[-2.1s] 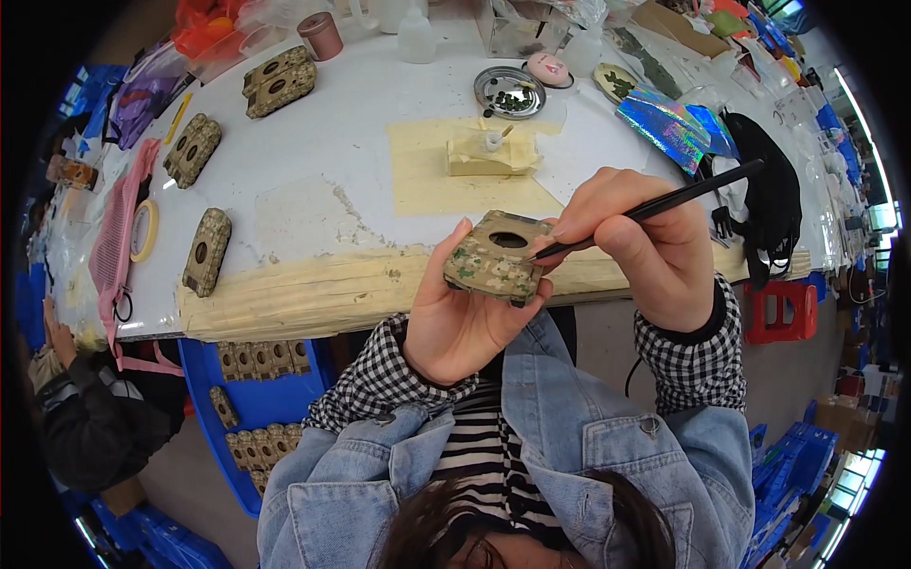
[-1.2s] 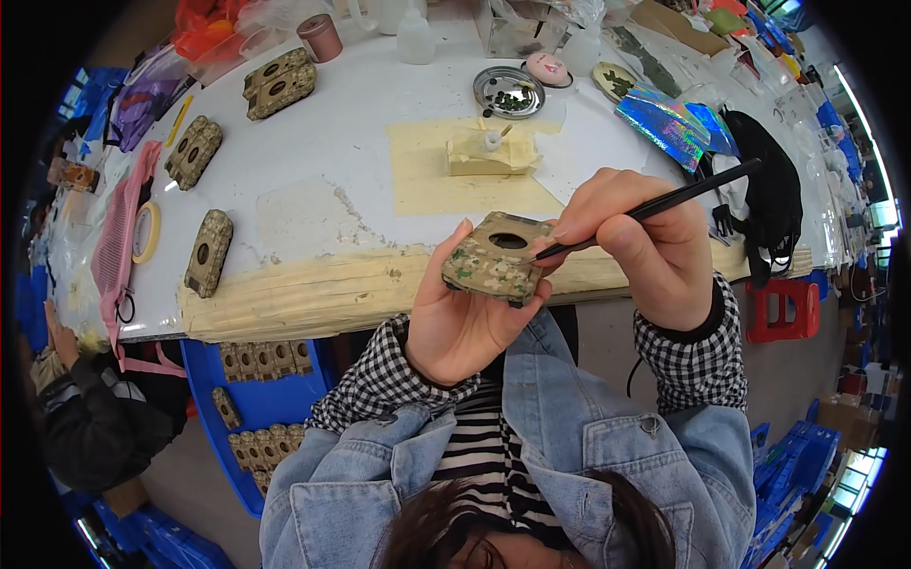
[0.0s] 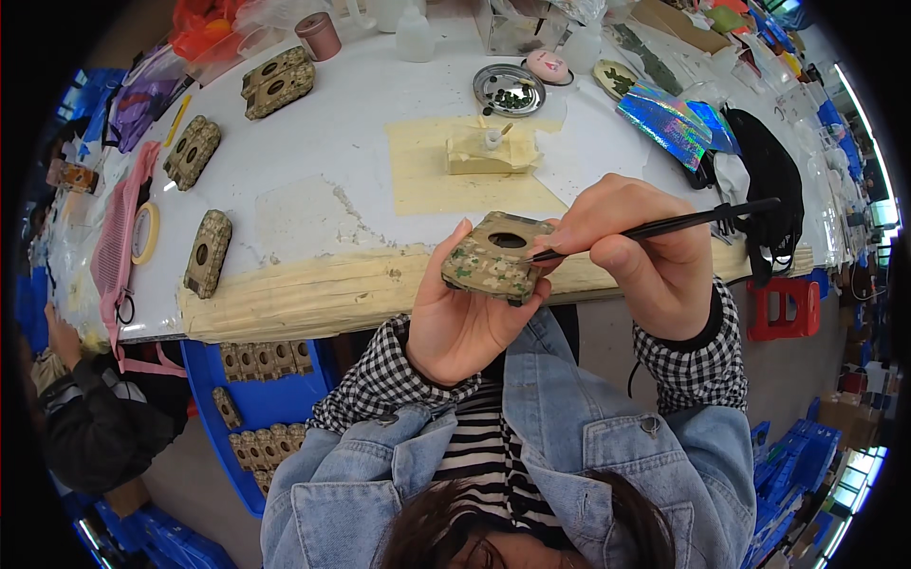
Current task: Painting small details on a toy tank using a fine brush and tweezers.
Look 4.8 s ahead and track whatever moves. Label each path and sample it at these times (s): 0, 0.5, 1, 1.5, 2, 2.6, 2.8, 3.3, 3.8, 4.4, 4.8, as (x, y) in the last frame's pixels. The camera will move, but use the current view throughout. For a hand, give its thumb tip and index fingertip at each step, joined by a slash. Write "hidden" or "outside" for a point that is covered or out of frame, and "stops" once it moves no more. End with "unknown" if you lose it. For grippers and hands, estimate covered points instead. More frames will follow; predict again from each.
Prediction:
black tweezers: (655, 229) (655, 226) (655, 224) (656, 223) (663, 201) (610, 306) (606, 322) (597, 318) (652, 271) (634, 245) (625, 249)
camouflage toy tank hull: (495, 257) (494, 256) (495, 256) (494, 255) (492, 253) (437, 249) (447, 250) (419, 248) (390, 247) (196, 409) (246, 408)
left hand: (456, 224)/(534, 224) (452, 222)/(533, 219) (457, 221)/(534, 221) (458, 222)/(534, 224) (448, 220)/(537, 213) (370, 250)/(421, 164) (380, 251)/(435, 165) unknown

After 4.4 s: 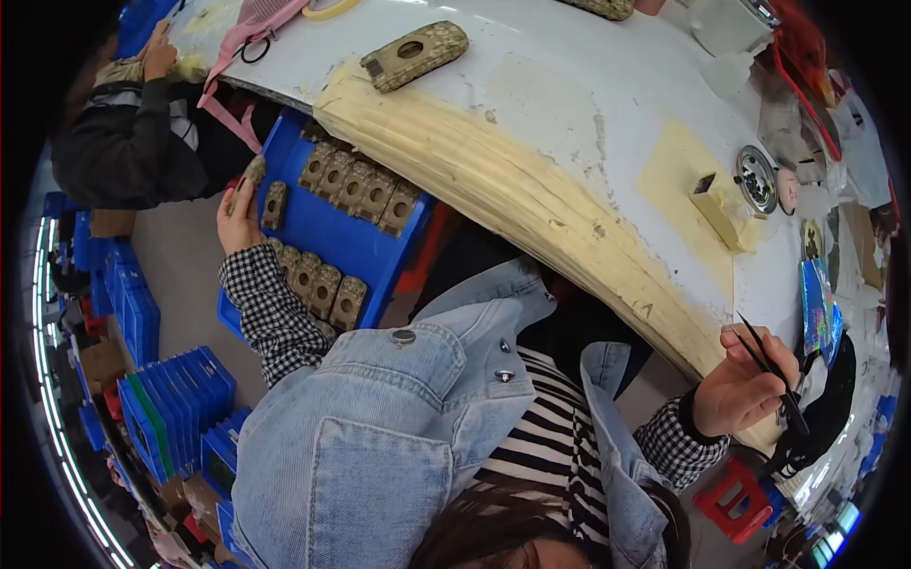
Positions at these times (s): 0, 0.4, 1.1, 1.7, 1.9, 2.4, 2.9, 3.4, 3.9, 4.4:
black tweezers: (773, 374) (770, 373) (756, 376) (752, 390) (707, 363) (721, 365) (768, 344) (759, 273) (760, 272) (778, 308)
camouflage toy tank hull: (248, 185) (290, 217) (290, 213) stops
camouflage toy tank hull: (414, 55) (414, 55) (414, 55) (566, 194) (638, 307) (681, 284) (664, 221) (672, 250) (679, 261) (564, 269)
left hand: (250, 183)/(236, 183) (300, 220)/(269, 217) (293, 107)/(263, 86) (526, 235)/(559, 139) (593, 326)/(653, 261) (661, 321)/(682, 240) (619, 154)/(698, 197) (641, 185)/(705, 227) (651, 197)/(712, 240) (478, 282)/(599, 180)
right hand: (777, 399)/(769, 333) (769, 400)/(759, 333) (763, 378)/(752, 343) (741, 379)/(733, 359) (633, 380)/(694, 361) (643, 365)/(713, 355) (752, 300)/(767, 297) (754, 226)/(767, 219) (755, 222)/(764, 225) (789, 244)/(788, 238)

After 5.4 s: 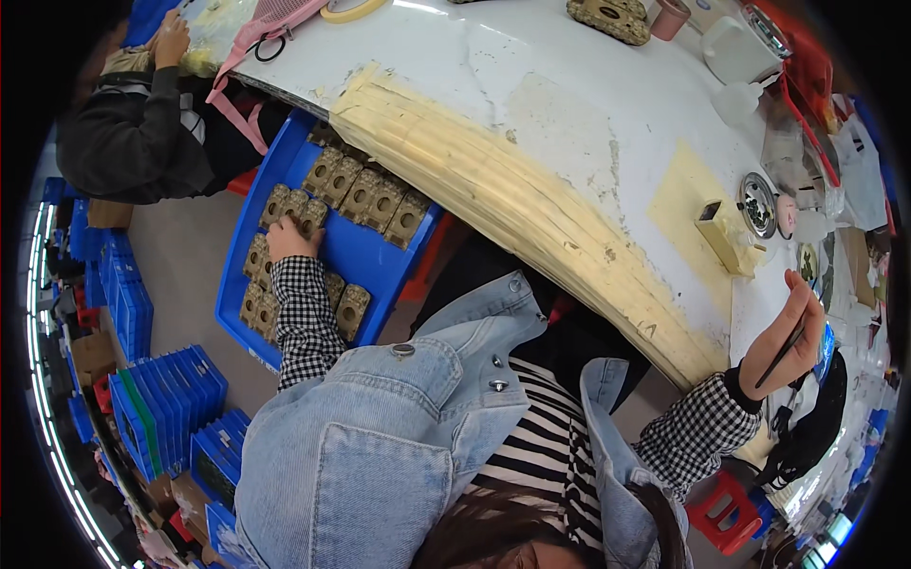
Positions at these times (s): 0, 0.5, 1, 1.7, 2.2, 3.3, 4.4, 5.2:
camouflage toy tank hull: (360, 195) (360, 195) (342, 186) (385, 201) (445, 85) (467, 74) stops
pair of camouflage tank hulls: (332, 175) (336, 171) (321, 157) (442, 93) (488, 36) (504, 28) stops
pair of camouflage tank hulls: (396, 213) (396, 213) (396, 213) (396, 213) (396, 213) (401, 205) (532, 170) (596, 174)
left hand: (319, 233)/(291, 221) (356, 199)/(333, 184) (336, 191)/(316, 182) (392, 189)/(378, 154) (431, 67)/(441, 39) (412, 227)/(393, 204) (456, 234)/(450, 194) (515, 200)/(539, 182)
right hand: (802, 288)/(796, 277) (798, 290)/(790, 283) (795, 291)/(788, 284) (792, 289)/(786, 283) (791, 292)/(784, 286) stops

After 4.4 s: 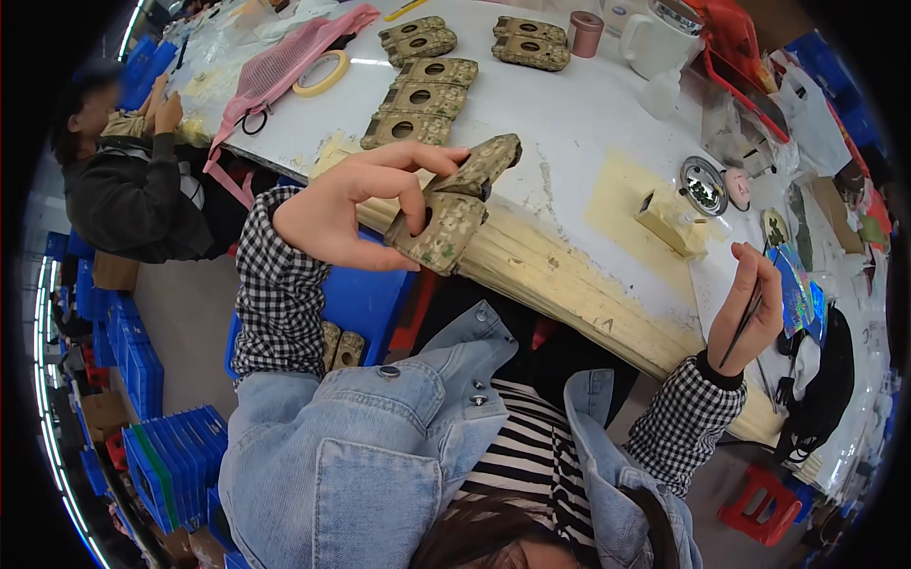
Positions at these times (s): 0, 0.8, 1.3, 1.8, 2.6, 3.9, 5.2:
black tweezers: (746, 316) (744, 320) (744, 321) (746, 317) (766, 347) (754, 349) (754, 339)
pair of camouflage tank hulls: (455, 202) (516, 194) (545, 135) (543, 120) stops
pair of camouflage tank hulls: (417, 40) (417, 40) (417, 40) (417, 40) (417, 40) (439, 37) (440, 34)
left hand: (405, 263)/(396, 232) (453, 230)/(466, 210) (494, 155)/(504, 131) (454, 120)/(463, 88) (157, 286)/(160, 282) (420, 77)/(435, 32) (397, 36)/(418, 21)
right hand: (748, 258)/(741, 254) (747, 264)/(741, 260) (748, 262)/(741, 258) (750, 256)/(743, 250) (777, 277)/(766, 262) (762, 309)/(755, 300) (757, 307)/(749, 299)

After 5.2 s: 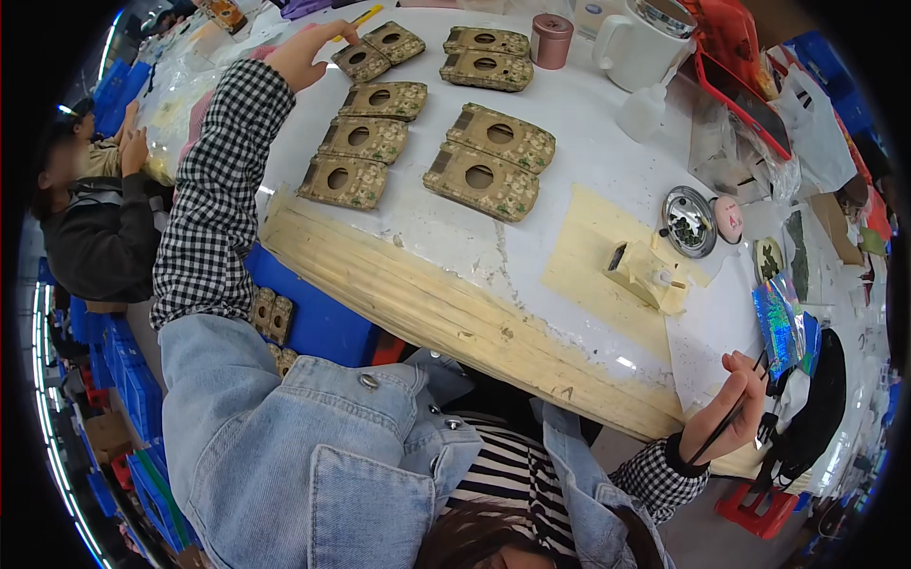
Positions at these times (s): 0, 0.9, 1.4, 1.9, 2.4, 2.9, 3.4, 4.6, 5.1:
black tweezers: (732, 410) (722, 447) (611, 474) (611, 485) (702, 451) (689, 358) (711, 404) (657, 426) (704, 411)
camouflage toy tank hull: (343, 182) (337, 258) (526, 421) (569, 393) (574, 308) (565, 319) (570, 320) hidden hidden
thin wooden applicator stick: hidden hidden hidden hidden hidden (672, 293) (691, 318) (618, 356) (675, 332)
left hand: (331, 59)/(351, 40) (337, 295)/(326, 247) (504, 443)/(543, 360) (545, 457)/(596, 371) (530, 288)/(616, 274) (518, 283)/(603, 283) (522, 283)/(608, 280) unknown
right hand: (740, 374)/(732, 363) (718, 407)/(721, 406) (524, 471)/(595, 464) (557, 462)/(623, 450) (721, 387)/(716, 382) (680, 300)/(696, 289) (702, 330)/(719, 324) (629, 367)/(643, 359) (709, 338)/(709, 333)

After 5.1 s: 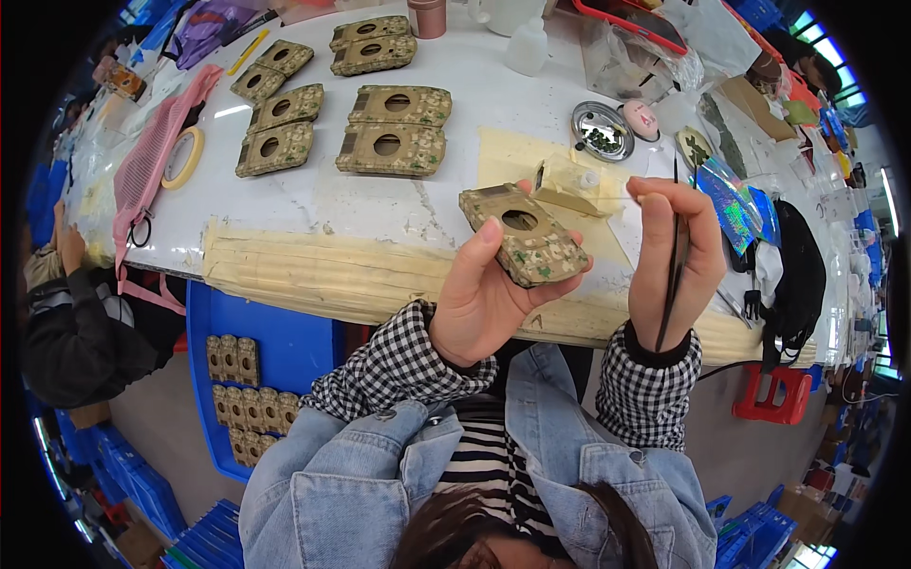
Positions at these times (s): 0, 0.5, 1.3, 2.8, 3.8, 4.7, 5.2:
black tweezers: (673, 263) (688, 272) (723, 269) (719, 267) (723, 267) (719, 266) hidden
camouflage toy tank hull: hidden (515, 240) (626, 311) stops
thin wooden applicator stick: (612, 198) (596, 158) stops
right hand: (648, 196)/(646, 194) (670, 211)/(672, 180) (719, 255)/(691, 257) stops

